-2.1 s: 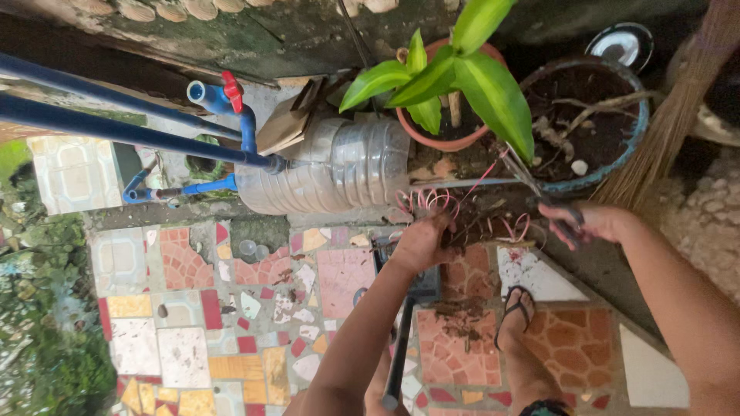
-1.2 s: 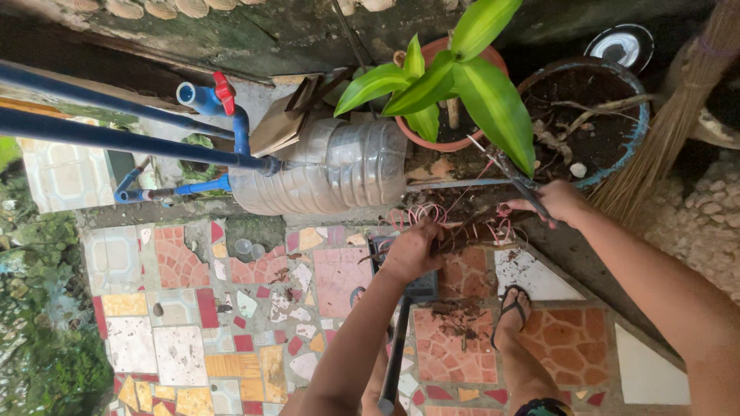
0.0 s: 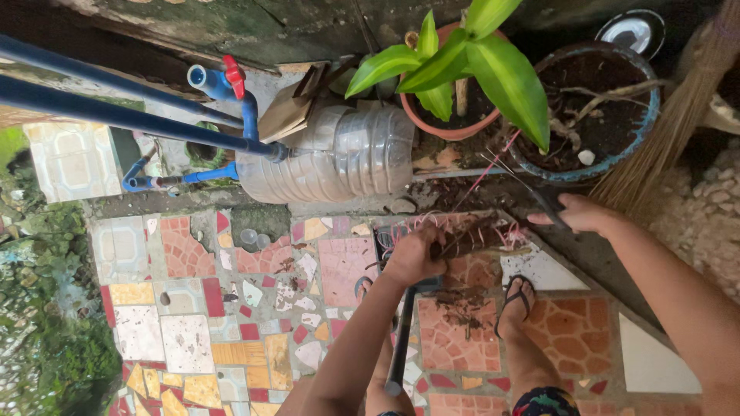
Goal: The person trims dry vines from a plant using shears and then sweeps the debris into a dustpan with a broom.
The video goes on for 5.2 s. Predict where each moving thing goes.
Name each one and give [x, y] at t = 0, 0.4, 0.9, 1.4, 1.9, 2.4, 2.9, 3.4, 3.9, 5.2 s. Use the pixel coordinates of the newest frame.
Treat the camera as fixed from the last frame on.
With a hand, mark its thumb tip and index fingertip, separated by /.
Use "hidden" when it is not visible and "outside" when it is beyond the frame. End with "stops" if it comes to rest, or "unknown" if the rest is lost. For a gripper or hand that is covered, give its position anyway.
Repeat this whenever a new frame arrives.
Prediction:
metal shears with dark handles: [535, 194] [600, 227] [568, 221] [515, 172] [609, 170] [536, 103] [609, 74] [634, 67] [638, 86] [591, 84]
wooden plant pole wrapped in pink wire: [465, 236] [477, 227] [473, 241] [459, 229] [436, 209] [475, 215] [533, 186] [570, 167] [581, 172] [555, 188]
left hand: [441, 265]/[440, 243] [451, 251]/[442, 233] [457, 275]/[449, 248] [435, 258]/[435, 238] [415, 237]/[416, 217] [461, 241]/[459, 218] [505, 207]/[532, 158] [546, 176]/[581, 119] [558, 168]/[559, 125] [542, 193]/[541, 158]
right hand: [531, 218]/[557, 218] [576, 238]/[582, 237] [557, 236]/[585, 250] [510, 195]/[543, 204] [582, 193]/[592, 202] [545, 109]/[552, 98] [584, 106]/[603, 94] [602, 108]/[621, 97] [611, 115]/[626, 99] [601, 100]/[610, 97]

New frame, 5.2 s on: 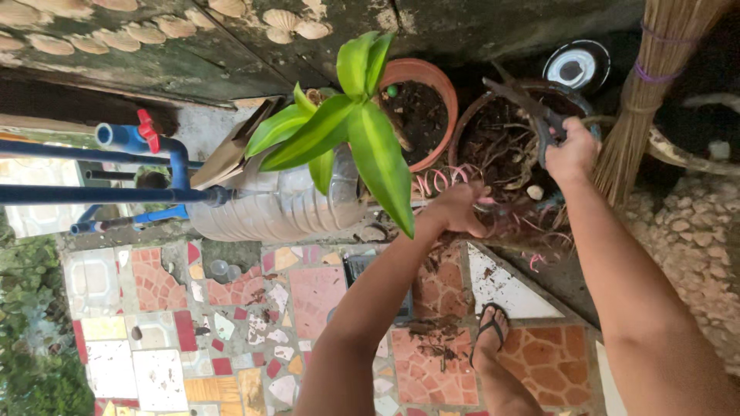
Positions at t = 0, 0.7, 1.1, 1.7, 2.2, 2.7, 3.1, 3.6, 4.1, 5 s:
metal shears with dark handles: [538, 112] [569, 183] [481, 259] [456, 242] [427, 245] [440, 244] [431, 229] [432, 217] [435, 226] [432, 228]
wooden plant pole wrapped in pink wire: [497, 226] [365, 286] [379, 284] [387, 268] [385, 269] [388, 273] [391, 266] [398, 272] [401, 274] [403, 281]
dry branching vine: [532, 133] [505, 146] stops
left hand: [484, 233]/[484, 194] [338, 306]/[318, 291] [359, 307]/[347, 282] [385, 314]/[368, 275] [384, 307]/[379, 287] [391, 294]/[385, 279] [399, 291]/[381, 271] [396, 255]/[388, 256] [402, 251]/[398, 249] [402, 244]/[405, 247]
right hand: [549, 129]/[558, 125] [554, 217]/[568, 219] [442, 275]/[453, 270] [419, 257]/[441, 252] [396, 280]/[413, 263] [410, 265]/[426, 257] [404, 257]/[420, 249] [411, 249]/[418, 237] [418, 256]/[426, 241] [413, 261]/[418, 246]

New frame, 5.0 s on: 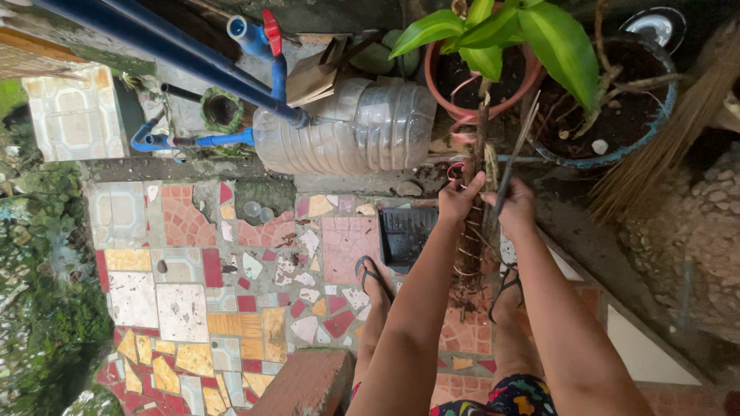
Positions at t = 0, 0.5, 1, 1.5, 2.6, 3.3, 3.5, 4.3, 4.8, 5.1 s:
metal shears with dark handles: [510, 165] [509, 173] [514, 170] [517, 171] [519, 224] [564, 227] [528, 203] [548, 185] [574, 200] [566, 202]
wooden plant pole wrapped in pink wire: [473, 214] [474, 217] [473, 216] [475, 218] [466, 196] [480, 189] [496, 195] [504, 188] [520, 197] [514, 195]
long greenish cane stem: hidden hidden hidden hidden [484, 157] [495, 162] [515, 168] [534, 167] [553, 171] [542, 169]
dry tan cane stem: hidden hidden hidden hidden hidden hidden hidden [523, 160] [544, 164] [532, 162]
left hand: [482, 176]/[475, 185] [485, 176]/[477, 182] [475, 170]/[461, 173] [477, 175]/[470, 182] [469, 174]/[459, 161] [478, 176]/[478, 167] [492, 182]/[489, 170] [503, 238]/[504, 196] [505, 243]/[504, 213] [498, 247]/[500, 221]
right hand: [485, 195]/[492, 182] [486, 198]/[493, 188] [481, 207]/[492, 203] [484, 210]/[494, 203] [506, 249]/[522, 247] [541, 254]/[545, 256] [509, 233]/[518, 223] [513, 227]/[515, 212] [527, 234]/[528, 218] [525, 242]/[523, 221]

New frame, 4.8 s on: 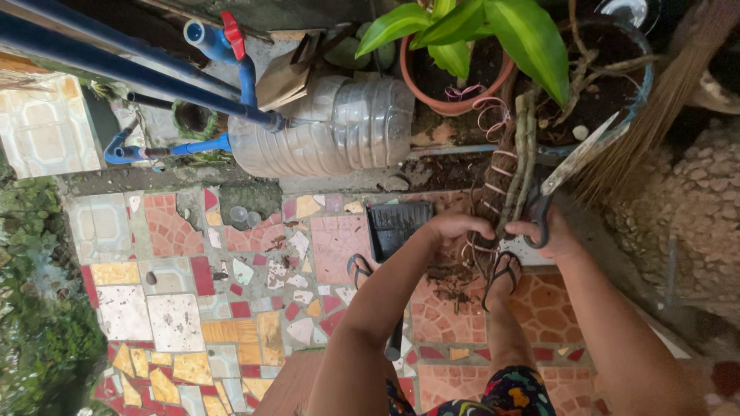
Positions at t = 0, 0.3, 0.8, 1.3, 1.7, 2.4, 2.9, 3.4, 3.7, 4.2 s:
metal shears with dark handles: [552, 185] [544, 187] [544, 185] [583, 164] [604, 150] [524, 162] [520, 160] [507, 149] [502, 143] [493, 158]
wooden plant pole wrapped in pink wire: [498, 185] [492, 184] [487, 188] [433, 174] [462, 177] [484, 166] [471, 167] [478, 185] [465, 192] [457, 201]
long greenish cane stem: [530, 156] [519, 155] [514, 160] [554, 139] [612, 100] [565, 94] stops
dry tan cane stem: [520, 150] [508, 149] [502, 154] [450, 138] [486, 142] [505, 131] [494, 128] [499, 133] [482, 137] [473, 158]
left hand: [488, 233]/[485, 201] [480, 238]/[481, 210] [477, 242]/[488, 205] [438, 215]/[438, 191] [462, 232]/[450, 191] [501, 211]/[483, 174] [482, 222]/[467, 182] [463, 169]/[435, 144] [472, 166]/[466, 151] [461, 165]/[461, 165]
right hand: [508, 223]/[508, 206] [506, 230]/[503, 209] [509, 234]/[504, 214] [553, 195]/[558, 190] [576, 168]/[588, 165] [499, 194]/[504, 186] [494, 188]/[499, 182] [492, 168]/[498, 158] [478, 166]/[489, 153] [468, 187]/[472, 163]

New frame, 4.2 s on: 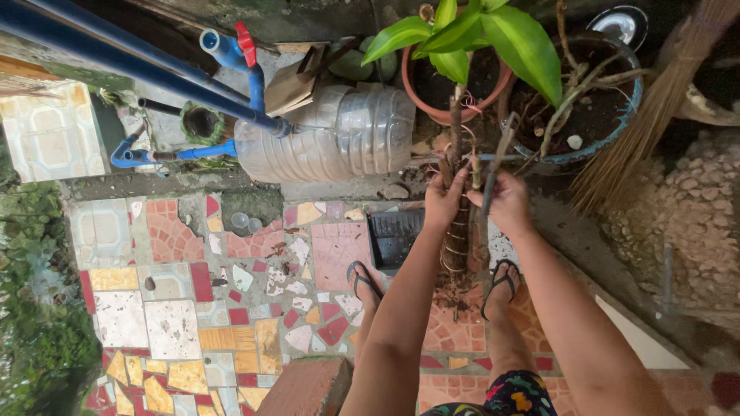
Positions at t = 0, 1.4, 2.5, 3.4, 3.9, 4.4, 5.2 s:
metal shears with dark handles: [495, 168] [486, 181] [476, 240] [460, 233] [514, 224] [486, 175] [513, 183]
wooden plant pole wrapped in pink wire: [459, 208] [463, 218] [447, 202] [437, 201] [431, 205] [464, 218] [464, 214]
dry tan cane stem: [475, 168] [468, 164] [434, 161] [442, 154] [424, 157] [478, 160] [498, 187]
left hand: [464, 174]/[464, 174] [467, 173]/[466, 179] [424, 170]/[423, 165] [425, 169]/[421, 171] [409, 161]/[417, 173] [473, 177]/[471, 176] [462, 170]/[459, 177]
right hand: [470, 195]/[475, 172] [474, 204]/[484, 203] [469, 274]/[496, 289] [465, 261]/[478, 280] [511, 256]/[535, 261] [476, 198]/[484, 186] [482, 199]/[493, 193]

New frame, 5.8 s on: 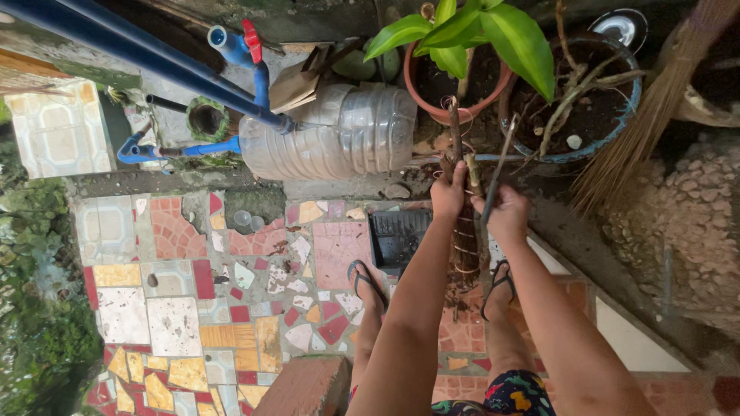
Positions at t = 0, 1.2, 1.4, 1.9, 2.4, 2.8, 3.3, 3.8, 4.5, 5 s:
metal shears with dark handles: [496, 177] [581, 191] [600, 177] [508, 166] [499, 217] [490, 203] [484, 216] [491, 212] [505, 229] [561, 219]
wooden plant pole wrapped in pink wire: [465, 214] [439, 219] [430, 243] [433, 172] stops
dry tan cane stem: [474, 176] [613, 170] [599, 162] [493, 156] [470, 168] [467, 182] [466, 196] [472, 198] [461, 196] [547, 101]
left hand: [462, 164]/[459, 178] [401, 174]/[414, 183] [422, 193]/[411, 195] [502, 165]/[503, 156] [462, 171]/[453, 168] [468, 187]/[458, 185] [470, 201]/[461, 198] [475, 206]/[466, 202] [466, 190]/[457, 186] [554, 120]/[540, 108]
right hand: [474, 199]/[481, 197] [544, 189]/[562, 182] [559, 185]/[567, 185] [511, 209]/[516, 206] [487, 232]/[482, 247] [478, 221]/[469, 238] [470, 232]/[470, 242] [485, 221]/[475, 240] [490, 238]/[491, 252] [555, 244]/[563, 243]

